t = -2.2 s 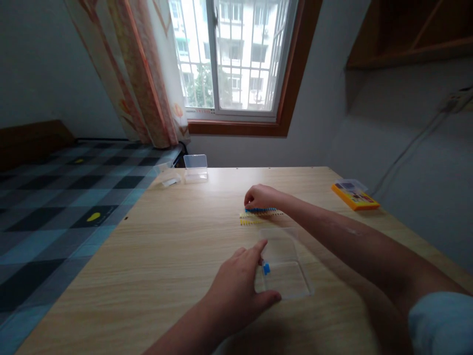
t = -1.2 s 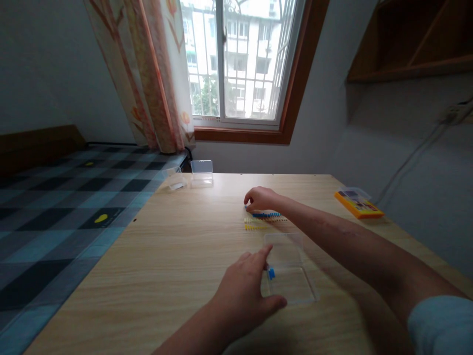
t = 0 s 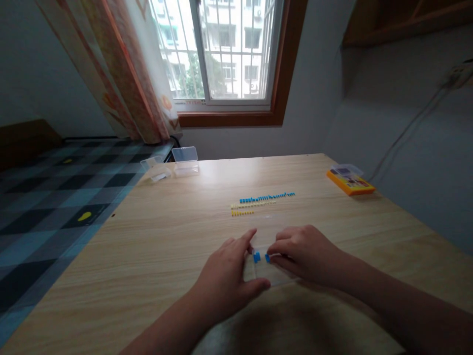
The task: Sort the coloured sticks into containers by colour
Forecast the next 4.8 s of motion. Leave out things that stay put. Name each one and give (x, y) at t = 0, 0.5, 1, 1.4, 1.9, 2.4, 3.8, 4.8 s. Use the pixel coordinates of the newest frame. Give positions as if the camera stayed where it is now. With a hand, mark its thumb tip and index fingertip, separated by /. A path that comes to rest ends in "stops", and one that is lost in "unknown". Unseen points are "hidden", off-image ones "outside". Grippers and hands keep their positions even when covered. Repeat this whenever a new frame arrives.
small blue stick: (241, 201) (241, 201) (241, 201) (241, 201) (241, 201) hidden (273, 256) (265, 255)
right hand: (273, 258)/(274, 263) (270, 259)/(275, 266) (271, 259)/(275, 267) (273, 258)/(277, 265) (254, 191)/(251, 191) (236, 197)/(241, 194) (279, 255)/(280, 260) (275, 259)/(282, 267)

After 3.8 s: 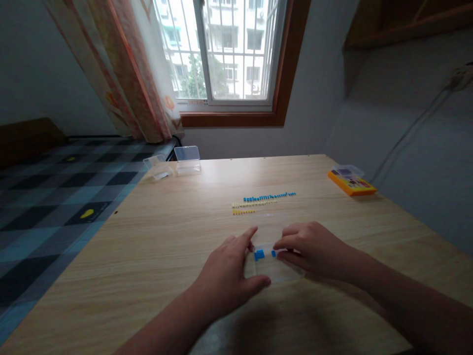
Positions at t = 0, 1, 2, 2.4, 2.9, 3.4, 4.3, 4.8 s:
small blue stick: (245, 200) (245, 200) (245, 200) (245, 200) (244, 199) (249, 184) (276, 258) (269, 252)
right hand: (280, 254)/(280, 259) (276, 257)/(283, 265) (272, 186)/(268, 187) (246, 196)/(244, 195) (241, 196)/(245, 194) (252, 184)/(251, 185) (281, 259)/(284, 268) (277, 256)/(279, 265)

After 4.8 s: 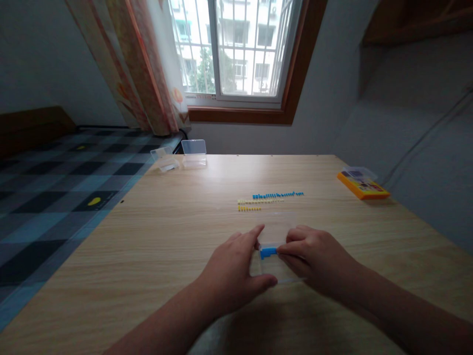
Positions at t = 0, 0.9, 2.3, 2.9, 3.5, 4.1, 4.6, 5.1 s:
small blue stick: hidden hidden (258, 188) (266, 184) (273, 266) (267, 262) (267, 258) (267, 257)
right hand: (282, 255)/(284, 265) (284, 254)/(287, 266) (254, 188)/(257, 187) (269, 184)/(268, 185) (279, 262)/(282, 270) (276, 267)/(280, 273) (276, 264)/(275, 269) (280, 264)/(282, 271)

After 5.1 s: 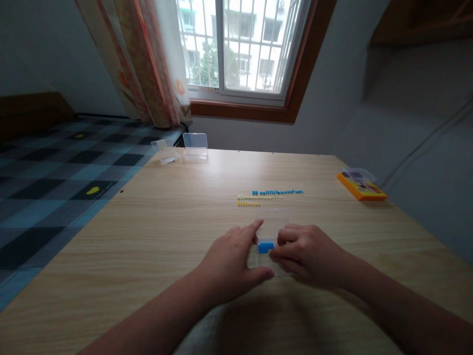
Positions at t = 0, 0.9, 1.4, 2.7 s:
left hand: (266, 274)/(262, 222) (267, 273)/(262, 221) (267, 273)/(262, 222) (259, 262)/(250, 245)
right hand: (277, 258)/(278, 265) (269, 262)/(269, 265) (270, 259)/(272, 265) (302, 200)/(296, 203)

